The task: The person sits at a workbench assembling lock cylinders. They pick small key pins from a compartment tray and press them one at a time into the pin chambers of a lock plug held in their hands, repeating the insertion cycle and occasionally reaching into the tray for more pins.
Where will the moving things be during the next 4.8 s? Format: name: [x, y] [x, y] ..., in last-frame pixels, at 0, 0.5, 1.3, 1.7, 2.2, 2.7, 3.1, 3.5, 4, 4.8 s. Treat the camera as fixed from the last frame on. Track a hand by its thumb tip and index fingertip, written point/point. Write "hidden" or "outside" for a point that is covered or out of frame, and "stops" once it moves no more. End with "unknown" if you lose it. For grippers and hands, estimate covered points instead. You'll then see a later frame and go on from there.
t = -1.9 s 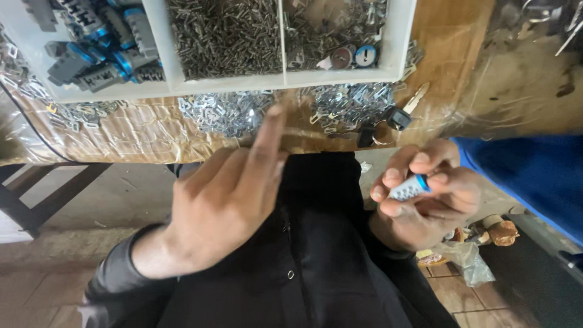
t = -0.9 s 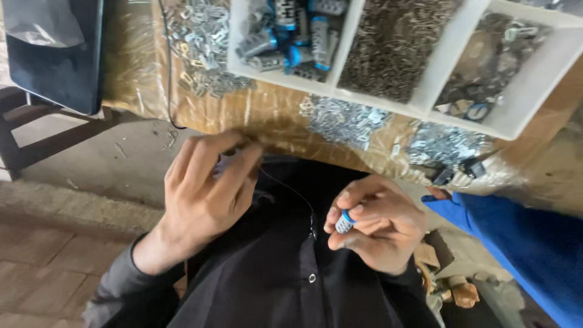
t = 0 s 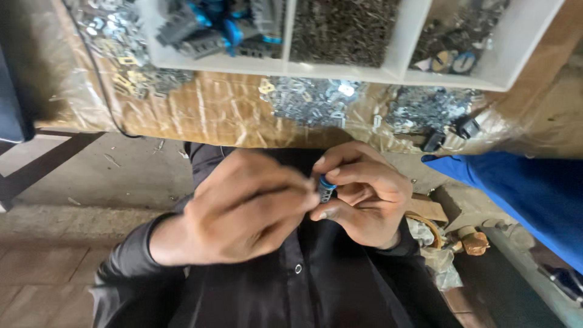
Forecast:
grey lock plug with blue cap: [325, 190] [325, 208] [340, 190] [282, 200] [307, 200] [330, 189] [348, 189] [312, 199] [331, 192] [298, 200]
left hand: [292, 206]/[290, 204] [317, 210]/[316, 179] [336, 195]/[344, 190] [258, 191]/[245, 162] [258, 136]/[211, 69] [229, 139]/[221, 130] [308, 182]/[316, 182] [301, 216]/[306, 211] [271, 158]/[280, 153] [289, 218]/[286, 155]
right hand: [321, 212]/[332, 174] [321, 226]/[331, 199] [336, 214]/[349, 184] [281, 221]/[284, 187] [303, 228]/[311, 188] [323, 218]/[341, 173] [340, 211]/[356, 178] [312, 221]/[319, 189] [319, 216]/[338, 178] [299, 228]/[301, 191]

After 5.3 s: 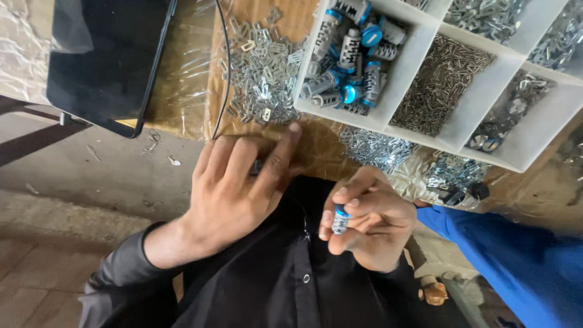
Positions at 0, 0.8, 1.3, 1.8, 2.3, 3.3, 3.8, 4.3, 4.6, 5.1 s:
grey lock plug with blue cap: [341, 220] [356, 224] [399, 227] [391, 238] [361, 222] [298, 256] [367, 232] [367, 226] [348, 216] [340, 229]
left hand: [283, 174]/[286, 135] [275, 186]/[289, 180] [257, 203]/[251, 196] [266, 145]/[273, 122] [259, 215]/[266, 214] [292, 269]/[300, 249] [299, 205]/[309, 194] [296, 171]/[299, 172] [309, 234]/[322, 235] [351, 243]/[362, 225]
right hand: [337, 248]/[349, 206] [345, 247]/[365, 209] [389, 249]/[421, 215] [380, 259]/[411, 227] [352, 245]/[373, 209] [297, 276]/[296, 246] [359, 251]/[377, 216] [358, 248]/[379, 215] [345, 235]/[359, 205] [332, 257]/[349, 229]

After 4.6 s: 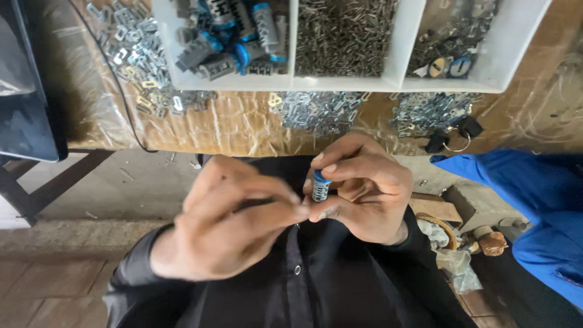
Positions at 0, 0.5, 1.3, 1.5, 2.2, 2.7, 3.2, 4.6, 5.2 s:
grey lock plug with blue cap: [321, 186] [310, 202] [303, 186] [228, 190] [286, 197] [301, 244] hidden hidden hidden
grey lock plug with blue cap: hidden hidden hidden hidden hidden hidden hidden [441, 11] [442, 30]
pair of black-headed keys on a ring: [455, 135] [455, 135] [191, 211] [205, 210] [253, 207] hidden hidden hidden hidden
left hand: [279, 214]/[284, 213] [323, 215]/[327, 194] [219, 209]/[204, 196] [203, 209]/[185, 203] [249, 210]/[229, 207] [274, 248]/[293, 252] [177, 60]/[196, 11] [414, 13]/outside [398, 34]/outside
right hand: [321, 207]/[329, 172] [309, 233]/[317, 200] [320, 176]/[315, 173] [233, 192]/[233, 178] [296, 190]/[292, 182] [309, 255]/[318, 227] [384, 62]/[394, 33] [416, 44]/outside [398, 67]/[466, 16]

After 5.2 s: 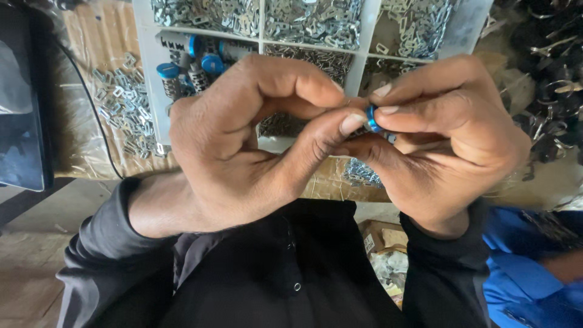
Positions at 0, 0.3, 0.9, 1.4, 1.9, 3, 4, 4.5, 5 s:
grey lock plug with blue cap: [373, 119] [375, 112] [377, 94] [371, 107] [372, 108] [375, 102] [382, 90] [377, 108] [372, 110]
left hand: [334, 127]/[312, 95] [381, 108]/[370, 71] [336, 100]/[328, 83] [336, 118]/[327, 101] [335, 112]/[322, 106] [328, 116]/[324, 107] [332, 99]/[320, 83] [345, 119]/[344, 103] [346, 115]/[346, 100]
right hand: [344, 140]/[387, 114] [351, 121]/[390, 96] [366, 117]/[404, 70] [360, 128]/[393, 88] [359, 117]/[391, 93] [371, 112]/[396, 81] [370, 107]/[406, 70] [359, 130]/[395, 86] [357, 129]/[393, 88]

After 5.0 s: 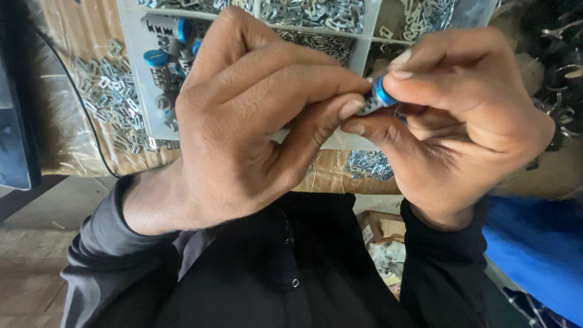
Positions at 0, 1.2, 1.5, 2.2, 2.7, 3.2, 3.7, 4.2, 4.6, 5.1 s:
grey lock plug with blue cap: [376, 97] [377, 91] [368, 92] [368, 91] [394, 73] [385, 89] [370, 83] [389, 230] [368, 220] [498, 252]
left hand: [350, 101]/[350, 84] [330, 104]/[343, 92] [330, 100]/[321, 90] [335, 90]/[336, 54] [323, 94]/[321, 80] [313, 105]/[310, 99] [338, 118]/[335, 106] [418, 163]/[433, 140] unknown
right hand: [361, 117]/[399, 72] [367, 104]/[399, 70] [367, 102]/[385, 74] [361, 104]/[384, 61] [373, 95]/[419, 43] [373, 111]/[410, 73] [360, 114]/[392, 80] [379, 237]/[417, 222] [354, 232]/[378, 220] [459, 244]/[517, 239]

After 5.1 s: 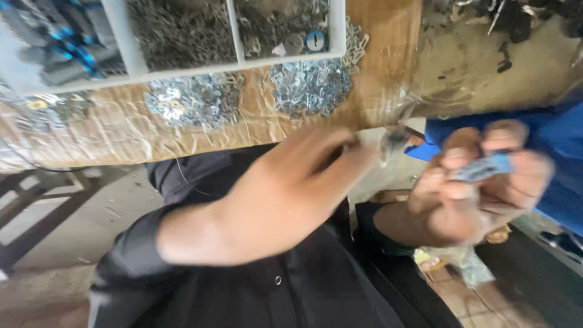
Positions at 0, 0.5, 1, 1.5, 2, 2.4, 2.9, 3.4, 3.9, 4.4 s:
grey lock plug with blue cap: [483, 169] [423, 107] [335, 190] [285, 189] [243, 235] [284, 194] [283, 176] [270, 184] [277, 193] [282, 182]
pair of black-headed keys on a ring: [390, 143] [341, 107] stops
left hand: [325, 172]/[351, 145] [262, 161]/[267, 146] [254, 156]/[268, 133] [249, 178]/[246, 170] [227, 220]/[231, 205] [221, 150]/[221, 147] [214, 152]/[215, 141] [247, 192]/[239, 183] [234, 186]/[234, 171] [214, 161]/[215, 152]
right hand: [438, 173]/[500, 146] [398, 127]/[448, 89] [325, 217]/[348, 178] [285, 211]/[292, 176] [252, 245]/[239, 220] [284, 216]/[287, 177] [280, 199]/[287, 156] [268, 207]/[273, 169] [275, 218]/[278, 183] [280, 206]/[286, 169]

